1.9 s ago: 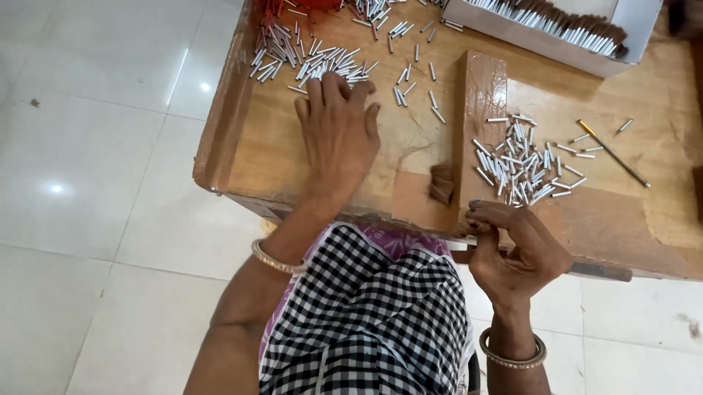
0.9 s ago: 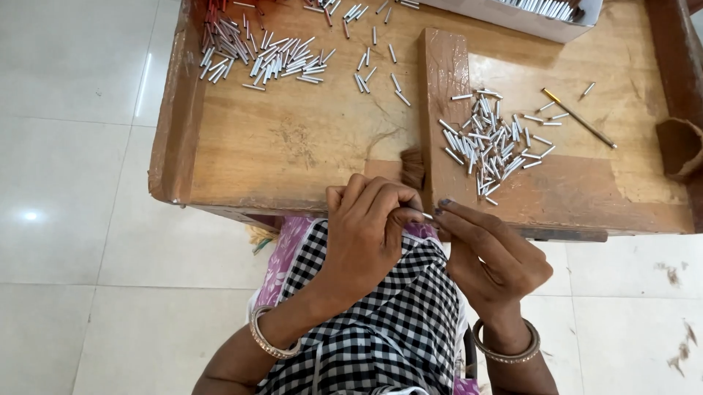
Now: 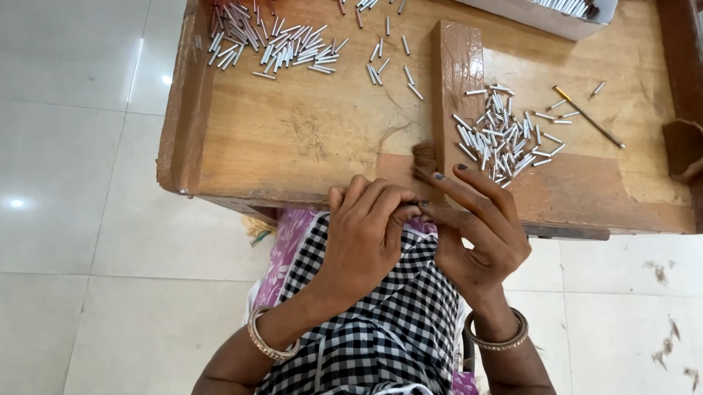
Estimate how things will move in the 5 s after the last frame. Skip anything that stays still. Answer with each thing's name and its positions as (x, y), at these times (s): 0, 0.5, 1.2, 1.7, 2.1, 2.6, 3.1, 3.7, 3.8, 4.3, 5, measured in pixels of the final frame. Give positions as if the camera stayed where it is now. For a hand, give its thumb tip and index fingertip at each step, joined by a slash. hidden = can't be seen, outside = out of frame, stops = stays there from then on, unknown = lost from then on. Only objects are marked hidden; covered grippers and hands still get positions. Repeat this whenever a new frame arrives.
small silver metal tube: (416, 203) (418, 215) (424, 219) hidden hidden hidden hidden hidden hidden hidden hidden
small silver metal tube: (264, 76) (264, 76) (264, 76) (264, 76) (264, 76) (264, 76) (264, 76) (264, 76) (264, 76) (264, 76) (278, 101)
bundle of brown bristles: (424, 160) (424, 160) (424, 160) (424, 160) (424, 160) (432, 179) (422, 185) stops
left hand: (407, 208)/(407, 200) (406, 213)/(406, 211) (400, 213)/(409, 216) (401, 223)/(409, 230) (419, 221)/(409, 166) (412, 150)/(433, 117) (413, 194)/(423, 166) (426, 198)/(430, 183) (437, 204)/(433, 195) (433, 221)/(429, 216) (271, 99)/(264, 80)
right hand: (437, 206)/(429, 202) (425, 212)/(434, 207) (426, 221)/(433, 213) (434, 226)/(429, 224) (458, 181)/(481, 140) (428, 208)/(432, 183) (427, 194)/(428, 189) (447, 205)/(450, 198) (449, 199)/(456, 195) (470, 213)/(456, 208) (460, 209)/(453, 204)

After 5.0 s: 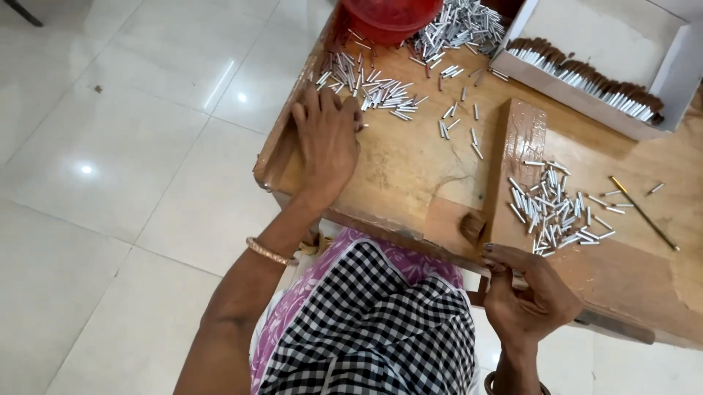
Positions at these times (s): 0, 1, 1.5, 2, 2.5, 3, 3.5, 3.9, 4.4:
small silver metal tube: (364, 125) (512, 239) (502, 237) (493, 231) (454, 250) (469, 266) hidden hidden hidden
left hand: (353, 123)/(352, 107) (454, 243)/(458, 237) (453, 241)/(453, 234) (449, 241)/(455, 237) (455, 241)/(461, 240) (455, 255)/(463, 260) (463, 253)/(466, 210) (465, 242)/(474, 204) (475, 229)/(478, 215)
right hand: (504, 255)/(498, 248) (494, 258)/(493, 240) (483, 262)/(481, 237) (483, 260)/(493, 250) (495, 256)/(494, 251) (504, 279)/(498, 263) (530, 243)/(542, 240) (481, 234)/(483, 229) (498, 249)/(503, 243)

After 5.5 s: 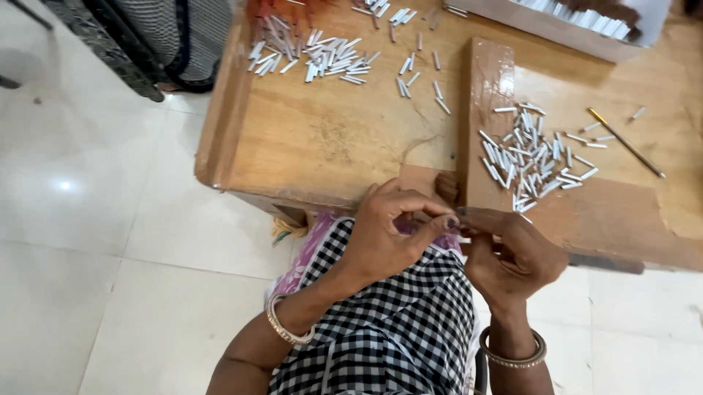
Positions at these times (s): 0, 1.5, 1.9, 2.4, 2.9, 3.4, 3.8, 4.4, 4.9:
small silver metal tube: hidden (461, 235) (448, 227) (439, 221) (442, 234) hidden hidden hidden hidden
left hand: (448, 222)/(446, 213) (448, 229)/(446, 227) (424, 218)/(435, 212) (419, 216)/(426, 205) (424, 224)/(428, 219) (431, 230)/(422, 173) (437, 204)/(445, 177) (459, 212)/(457, 200) (453, 222)/(453, 216)
right hand: (478, 222)/(466, 214) (475, 231)/(482, 231) (485, 228)/(472, 224) (468, 226)/(459, 209) (474, 229)/(462, 227) (452, 211)/(457, 194) (451, 203)/(454, 197) (473, 219)/(481, 218) (490, 219)/(477, 215)

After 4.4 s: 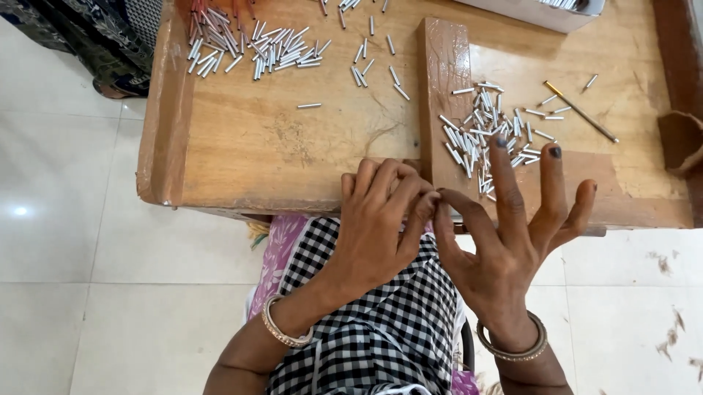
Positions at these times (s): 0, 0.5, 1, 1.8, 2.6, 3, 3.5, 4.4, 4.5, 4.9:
small silver metal tube: (309, 105) (309, 105) (311, 108) (423, 214) (406, 207) (397, 206) (383, 212) (389, 222) stops
small tuft of brown bristles: (435, 196) (431, 208) (434, 208) (434, 220) (403, 224) (408, 223) (418, 216) (413, 219) stops
left hand: (428, 200)/(426, 188) (423, 211)/(423, 204) (322, 120)/(314, 101) (414, 208)/(409, 204) (386, 204)/(389, 201) (383, 210)/(386, 201) (399, 218)/(394, 207) (404, 229)/(399, 220) (405, 229)/(400, 221) (398, 227)/(393, 215)
right hand: (443, 205)/(451, 203) (460, 203)/(447, 201) (453, 197)/(441, 194) (452, 209)/(444, 208) (427, 209)/(422, 184) (419, 225)/(421, 220) (439, 208)/(434, 193) (440, 214)/(421, 212) (443, 213)/(422, 212) (436, 219)/(424, 203)

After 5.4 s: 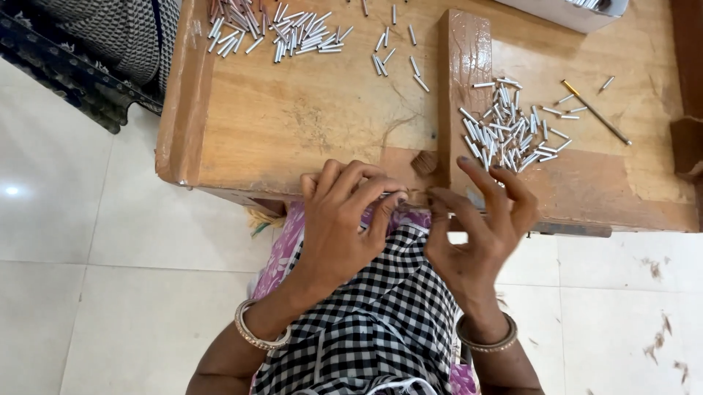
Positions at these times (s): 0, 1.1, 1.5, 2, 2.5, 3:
small silver metal tube: (393, 194) (411, 225) hidden hidden hidden hidden
bundle of brown bristles: (424, 162) (424, 162) (424, 162) (435, 176) (431, 179) (431, 180)
left hand: (401, 198)/(399, 190) (398, 217)/(397, 216) (402, 133)/(418, 97) (412, 157)/(439, 122) (397, 179)/(425, 134) (424, 194)/(424, 175)
right hand: (444, 200)/(437, 189) (439, 222)/(430, 219) (448, 179)/(455, 155) (435, 204)/(437, 175) (440, 189)/(442, 179) (440, 190)/(441, 186)

